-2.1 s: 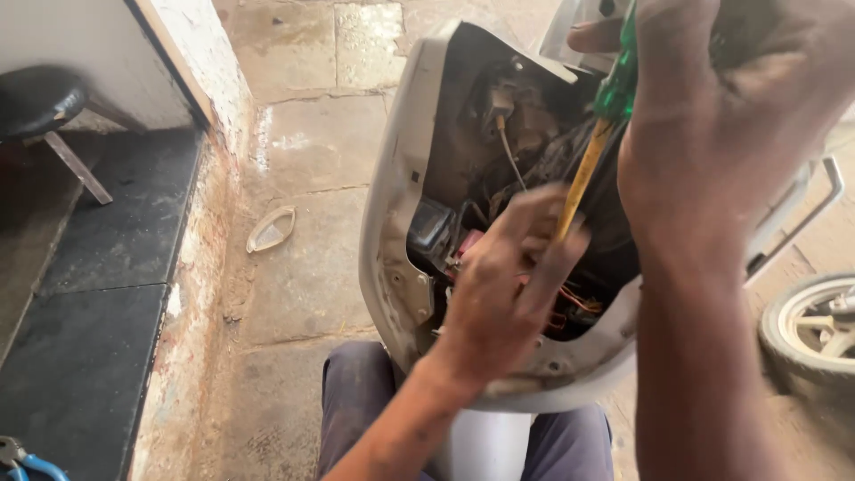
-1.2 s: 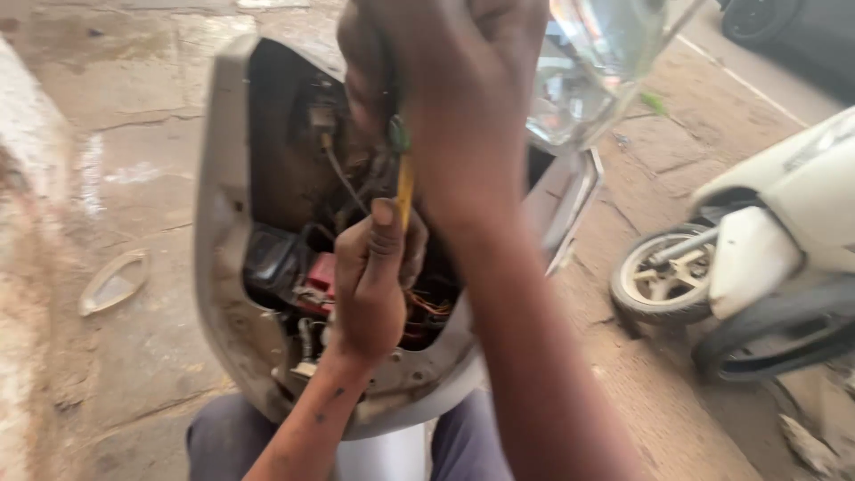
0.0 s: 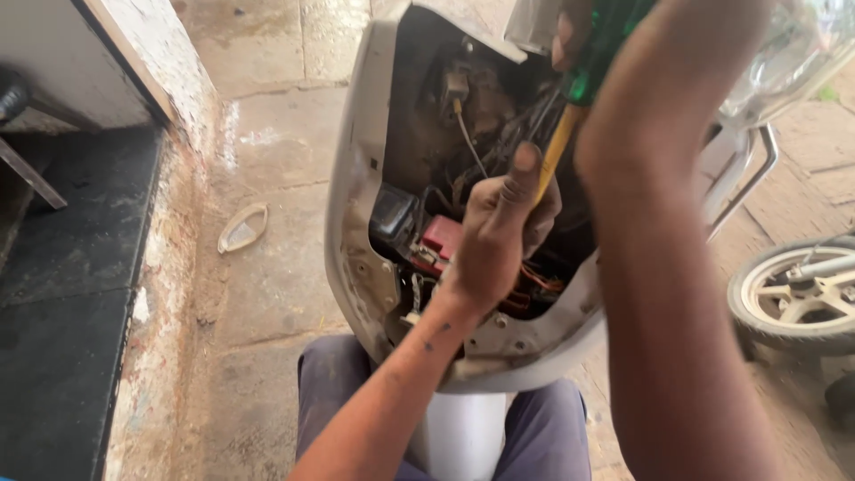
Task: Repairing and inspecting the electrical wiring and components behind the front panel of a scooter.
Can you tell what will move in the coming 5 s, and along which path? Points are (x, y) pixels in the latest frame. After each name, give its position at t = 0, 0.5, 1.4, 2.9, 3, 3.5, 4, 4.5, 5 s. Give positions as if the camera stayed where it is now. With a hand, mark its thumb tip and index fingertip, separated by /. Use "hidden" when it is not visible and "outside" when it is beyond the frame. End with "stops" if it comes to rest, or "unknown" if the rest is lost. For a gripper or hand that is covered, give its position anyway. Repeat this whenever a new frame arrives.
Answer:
long screwdriver with green handle and yellow shaft: (569, 118) (527, 115) (560, 126) (598, 123) (613, 124) (579, 119) (609, 118) (506, 61) (481, 79)
left hand: (516, 159)/(532, 226) (525, 227)/(534, 196) (530, 226)/(514, 207) (525, 223)/(540, 196) (532, 227)/(537, 208) (537, 229)/(531, 211) (535, 233)/(539, 211) (436, 212)/(448, 195) (442, 214)/(435, 202)
right hand: outside/(611, 16) outside/(591, 17) (539, 161)/(524, 152) (537, 187)/(562, 156) (536, 193)/(577, 155) (555, 178)/(539, 169) (539, 187)/(560, 159) (480, 116)/(470, 93) (447, 135)/(439, 123)

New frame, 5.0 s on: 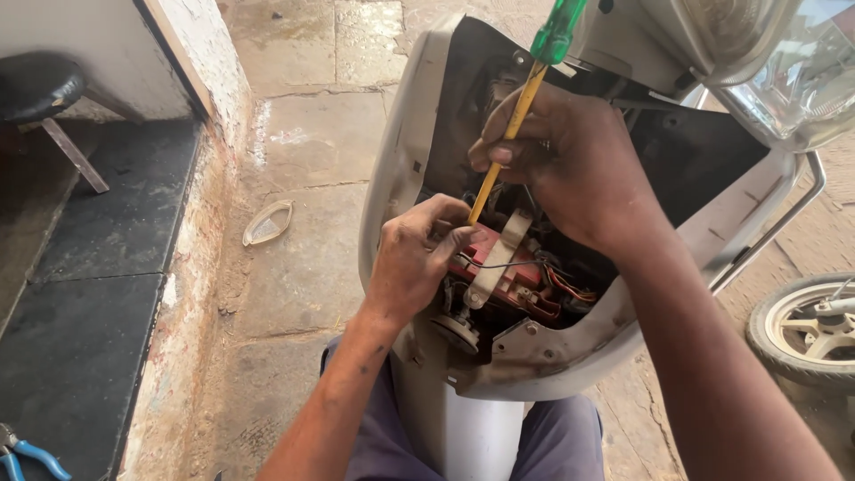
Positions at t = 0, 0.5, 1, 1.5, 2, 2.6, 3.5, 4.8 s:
long screwdriver with green handle and yellow shaft: (528, 96) (509, 134) (495, 146) (484, 156) hidden hidden (520, 105) (539, 89)
left hand: (478, 225)/(471, 214) (490, 45)/(478, 15) (546, 10)/outside (514, 12)/(507, 5) (450, 115)/(445, 116) (522, 55)/(515, 79) (515, 22)/(538, 100) (583, 88)/(585, 58)
right hand: (493, 149)/(486, 137) (490, 168)/(494, 136) (500, 151)/(484, 127) (482, 151)/(473, 135) (486, 160)/(493, 133) (497, 156)/(505, 145) (478, 204)/(479, 177) (525, 203)/(529, 173)

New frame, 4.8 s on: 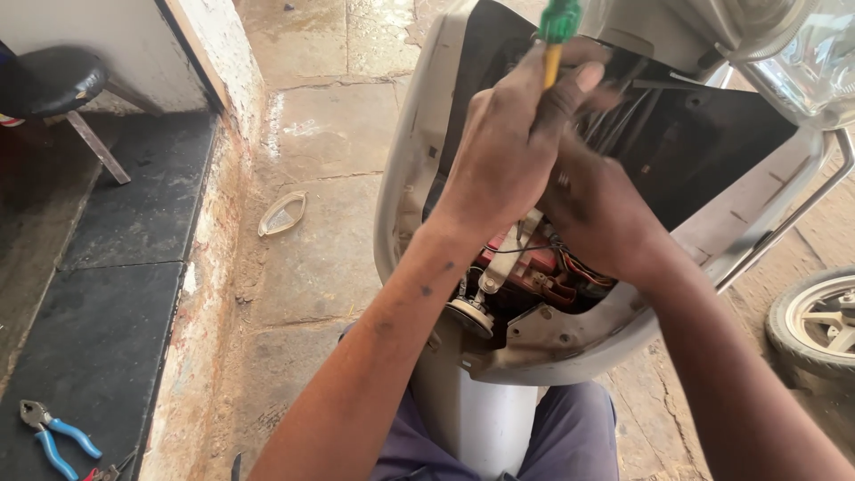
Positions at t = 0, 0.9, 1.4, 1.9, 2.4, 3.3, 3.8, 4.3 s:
long screwdriver with green handle and yellow shaft: (550, 73) (721, 378) (738, 308) (609, 245) (586, 237) (607, 268) (604, 257) (581, 248)
left hand: (594, 70)/(597, 42) (575, 274)/(576, 263) (546, 220)/(558, 213) (511, 177)/(514, 159) (515, 163)/(518, 159) (526, 190)/(527, 165) (519, 183)/(521, 162) (505, 147)/(509, 160)
right hand: (535, 188)/(539, 158) (663, 294)/(686, 290) (612, 257)/(608, 251) (549, 158)/(559, 163) (527, 179)/(554, 175) (548, 183)/(556, 185) (543, 193)/(557, 180) (524, 186)/(546, 190)

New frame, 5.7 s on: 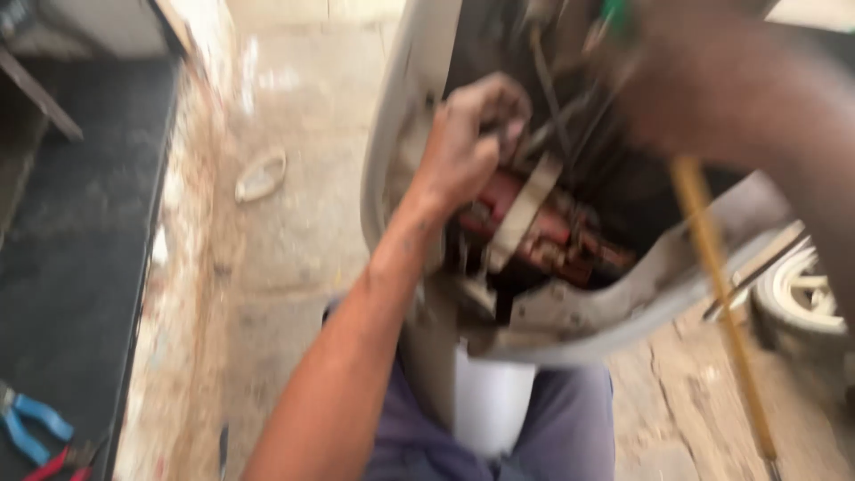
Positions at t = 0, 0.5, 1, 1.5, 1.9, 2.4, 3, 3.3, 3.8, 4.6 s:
long screwdriver with green handle and yellow shaft: (692, 194) (636, 149) (637, 130) (627, 142) (708, 165) (699, 208) (716, 242) (714, 243) (707, 245) (707, 246)
bundle of green and yellow wires: (514, 138) (539, 142) (540, 140) (536, 140) (545, 136) (546, 142) stops
left hand: (515, 122)/(519, 112) (533, 147)/(518, 107) (523, 137)/(500, 102) (523, 138)/(497, 108) (532, 147)/(513, 109) (532, 152)/(513, 116) (522, 140)/(505, 120) (530, 142)/(510, 118) (528, 147)/(507, 117) (517, 143)/(514, 111)
right hand: (624, 87)/(610, 81) (560, 124)/(553, 116) (567, 130)/(543, 124) (566, 134)/(546, 118) (552, 126)/(535, 109) (590, 132)/(561, 124) (620, 142)/(608, 126) (617, 144)/(607, 126) (613, 148)/(604, 128) (613, 150)/(602, 127)

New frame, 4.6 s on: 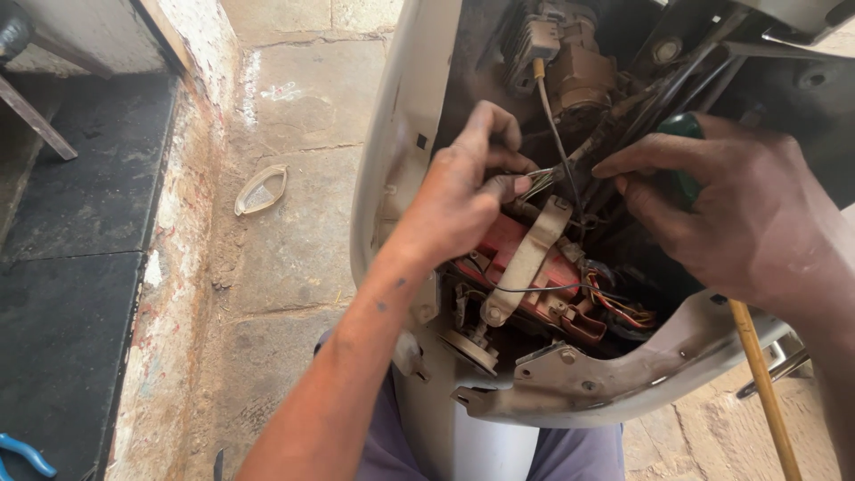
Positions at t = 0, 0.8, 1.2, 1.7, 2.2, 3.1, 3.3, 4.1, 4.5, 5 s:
long screwdriver with green handle and yellow shaft: (741, 317) (736, 322) (736, 320) (734, 321) (725, 320) (681, 316) (674, 309) (679, 311) (671, 296) (729, 347)
bundle of green and yellow wires: (540, 180) (541, 173) (541, 171) (539, 169) (544, 177) (533, 176) (531, 173) (531, 174) (537, 159) (548, 167)
left hand: (514, 181)/(509, 146) (524, 188)/(521, 173) (529, 186)/(525, 173) (525, 183)/(522, 171) (515, 184)/(520, 174) (516, 192)/(527, 170) (524, 187)/(522, 173) (525, 190)/(518, 173) (530, 174)/(521, 153) (536, 175)/(528, 160)
right hand: (625, 193)/(612, 166) (625, 197)/(612, 173) (623, 194)/(612, 171) (625, 198)/(612, 172) (598, 205)/(588, 177) (559, 184)/(555, 161) (553, 180)/(550, 158) (536, 177)/(539, 163) (549, 148)/(541, 137) (596, 183)/(589, 158)

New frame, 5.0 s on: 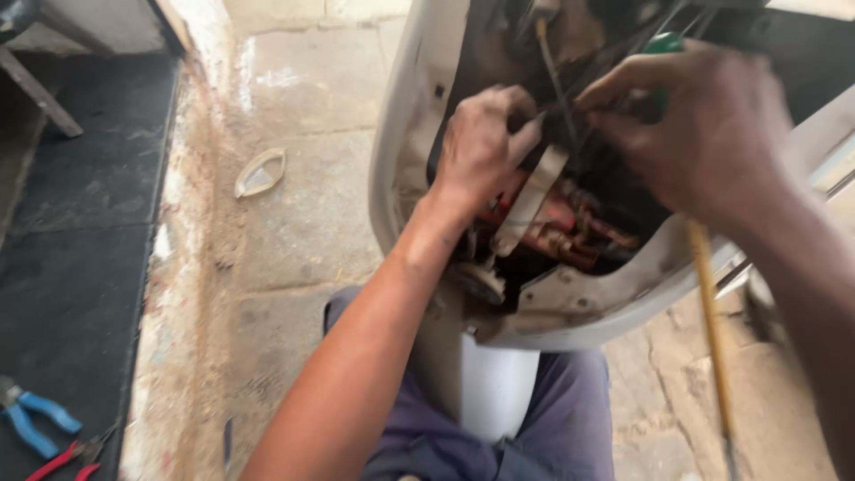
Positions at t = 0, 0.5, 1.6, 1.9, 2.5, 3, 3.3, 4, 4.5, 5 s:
long screwdriver with green handle and yellow shaft: (700, 247) (659, 219) (708, 216) (709, 219) (708, 233) (705, 234) (755, 304) (753, 324) (719, 337) (730, 339)
bundle of green and yellow wires: (545, 114) (536, 97) (536, 112) (535, 117) (547, 112) (537, 117) (532, 125) (533, 120) stops
left hand: (535, 121)/(527, 109) (531, 107)/(522, 88) (530, 126)/(522, 117) (521, 128)/(531, 98) (531, 113)/(537, 106) (530, 133)/(536, 111) (516, 136)/(534, 108) (517, 130)/(532, 106) (562, 183)/(576, 172) (574, 223)/(577, 213)
right hand: (588, 119)/(582, 98) (548, 103)/(546, 76) (628, 85)/(634, 70) (630, 96)/(629, 79) (613, 114)/(619, 92) (606, 120)/(609, 104) (608, 221)/(624, 203) (617, 236)/(639, 216) (611, 221)/(628, 201) (618, 226)/(634, 203)

